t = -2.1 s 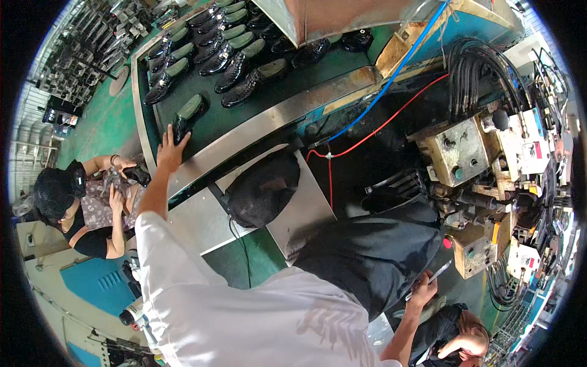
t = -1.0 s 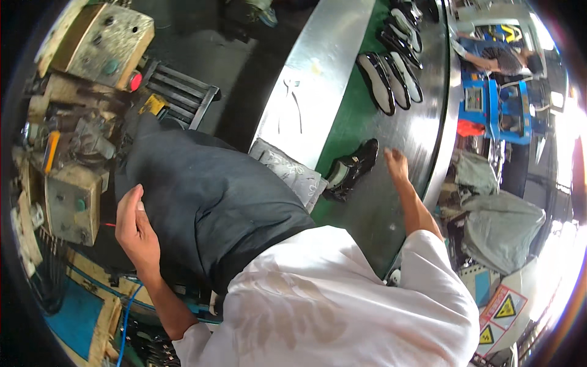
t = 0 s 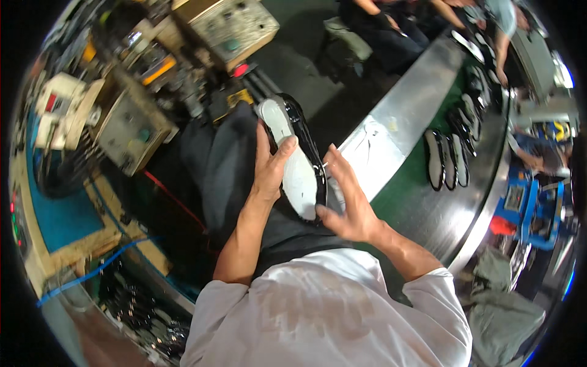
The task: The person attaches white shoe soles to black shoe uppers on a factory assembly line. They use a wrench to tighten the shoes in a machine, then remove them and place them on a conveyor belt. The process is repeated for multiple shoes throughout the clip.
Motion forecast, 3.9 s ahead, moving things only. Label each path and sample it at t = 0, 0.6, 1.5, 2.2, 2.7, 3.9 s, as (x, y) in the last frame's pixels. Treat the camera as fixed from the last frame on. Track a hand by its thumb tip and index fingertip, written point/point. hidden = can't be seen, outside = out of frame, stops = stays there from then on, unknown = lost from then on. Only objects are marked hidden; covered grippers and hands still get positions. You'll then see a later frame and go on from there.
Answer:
black shoe with white sole: (294, 158) (260, 180) (256, 161) (134, 35) (133, 49) (106, 24)
left hand: (295, 138)/(274, 113) (219, 145)/(218, 136) (220, 141)/(221, 138) (210, 134)/(205, 129) (190, 145)/(192, 147) (200, 144)/(199, 143)
right hand: (318, 211)/(326, 158) (272, 200)/(275, 166) (287, 204)/(260, 190) (151, 70)/(133, 49) (148, 95)/(127, 66) (106, 50)/(98, 35)

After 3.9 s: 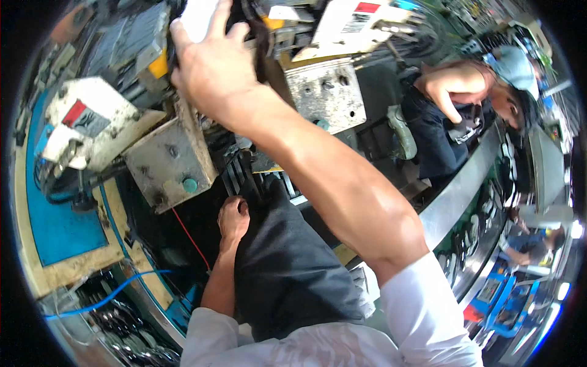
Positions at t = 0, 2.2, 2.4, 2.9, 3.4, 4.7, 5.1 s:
black shoe with white sole: (204, 20) (203, 26) (203, 26) (203, 26) (203, 26) (203, 26) (190, 160)
black shoe with white sole: hidden (375, 306) (353, 317) (339, 306) (334, 300) (355, 253) (302, 147)
left hand: (244, 205)/(243, 202) (345, 242)/(350, 227) (306, 255)/(310, 240) (293, 250)/(302, 233) (315, 265)/(305, 241) (213, 165)/(218, 148) (165, 186)/(184, 137)
right hand: (187, 62)/(181, 26) (344, 300)/(353, 263) (317, 284)/(332, 249) (326, 265)/(321, 240) (335, 263)/(332, 243) (347, 294)/(345, 279) (292, 193)/(277, 155)

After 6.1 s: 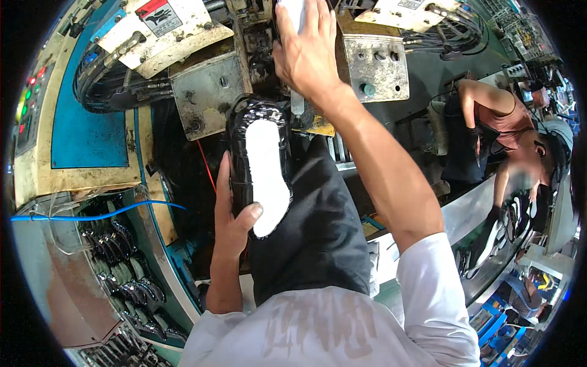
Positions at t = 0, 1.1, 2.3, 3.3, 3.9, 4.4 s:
black shoe with white sole: (261, 168) (287, 214) (168, 302) (164, 318) hidden hidden
black shoe with white sole: (451, 289) (451, 289) (451, 289) (451, 289) (451, 289) (450, 276)
left hand: (260, 208)/(228, 152) (276, 236)/(256, 183) (188, 298)/(153, 297) (183, 323)/(168, 310) (219, 218)/(219, 207) (293, 197)/(297, 189)
right hand: (280, 43)/(281, 3) (275, 146)/(270, 127) (276, 239)/(265, 226) (310, 209)/(307, 201) (363, 231)/(361, 222) (432, 295)/(449, 287)

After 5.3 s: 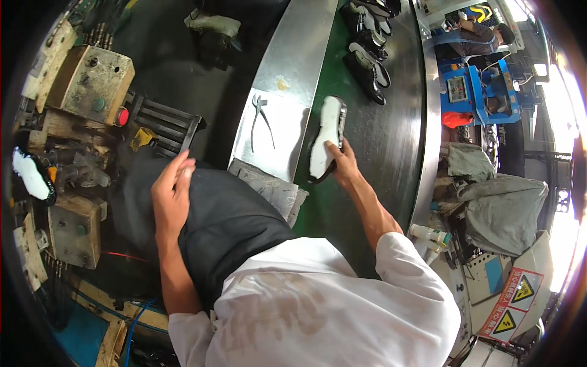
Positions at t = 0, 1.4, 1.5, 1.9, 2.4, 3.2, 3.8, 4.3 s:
black shoe with white sole: (327, 138) (125, 259) (125, 256) (122, 252) (131, 252) (117, 277) (72, 319) (84, 298)
left hand: (188, 169)/(188, 152) (152, 209)/(151, 189) (159, 205)/(152, 190) (155, 207)/(150, 189) (152, 198)/(147, 184) (152, 206)/(131, 206) (188, 274)/(113, 230) (178, 245)/(141, 225)
right hand: (327, 143)/(331, 134) (164, 201)/(158, 164) (164, 201)/(156, 163) (165, 180)/(165, 173) (166, 185)/(163, 173) (213, 241)/(178, 224) (174, 224)/(142, 184) (176, 221)/(149, 188)

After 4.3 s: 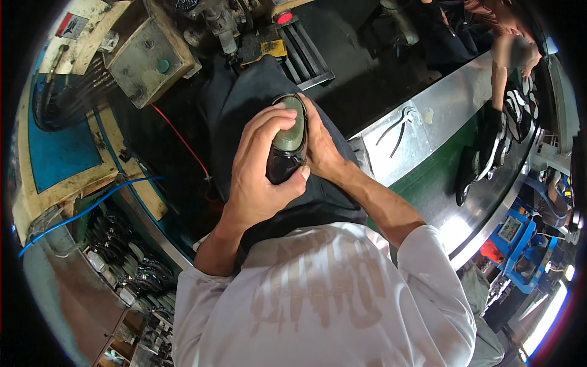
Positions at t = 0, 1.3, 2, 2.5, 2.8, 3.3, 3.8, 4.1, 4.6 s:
black shoe with white sole: hidden outside (116, 116) (143, 127) (150, 83) (172, 51) (201, 81) (263, 117) (283, 130)
black shoe with white sole: (287, 139) outside outside outside outside hidden hidden hidden hidden
left hand: (300, 168)/(295, 120) outside (125, 153)/(151, 113) (161, 163)/(170, 121) (188, 142)/(164, 98) (206, 114)/(164, 82) (229, 129)/(190, 93) (261, 162)/(232, 115) (283, 154)/(258, 119)
right hand: (286, 141)/(298, 94) (308, 61)/(295, 21) outside (180, 9)/outside outside outside (187, 64)/(201, 38) (259, 72)/(254, 59) (385, 136)/(405, 135)

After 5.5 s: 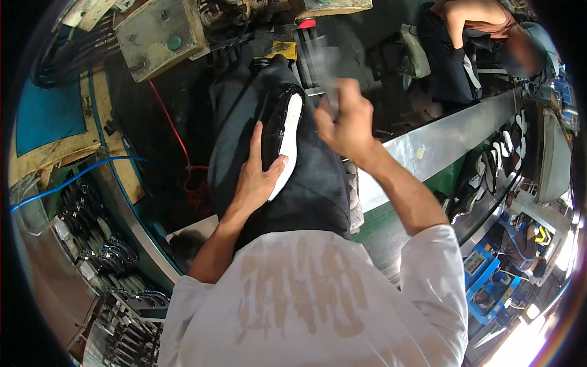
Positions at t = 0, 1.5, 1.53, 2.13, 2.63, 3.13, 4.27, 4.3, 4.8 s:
black shoe with white sole: (283, 140) (266, 149) (267, 146) (269, 150) (267, 150) (267, 146) (266, 143) (266, 141) (301, 144)
metal lasting pliers: (327, 78) (291, 61) (312, 57) (296, 122) (291, 121) (291, 159) (368, 151) (372, 157) (388, 182)
left hand: (285, 160)/(259, 126) (263, 171)/(240, 142) (265, 168)/(242, 139) (271, 165)/(243, 134) (269, 169)/(243, 135) (280, 189)/(245, 138) (263, 178)/(238, 136) (264, 181)/(237, 137) (268, 201)/(250, 158)
right hand: (317, 108)/(324, 86) (297, 90)/(303, 76) (297, 97)/(303, 84) (311, 151)/(312, 140) (313, 133)/(315, 121) (315, 169)/(311, 157) (358, 171)/(366, 166) (366, 173)/(373, 170) (305, 198)/(303, 135)

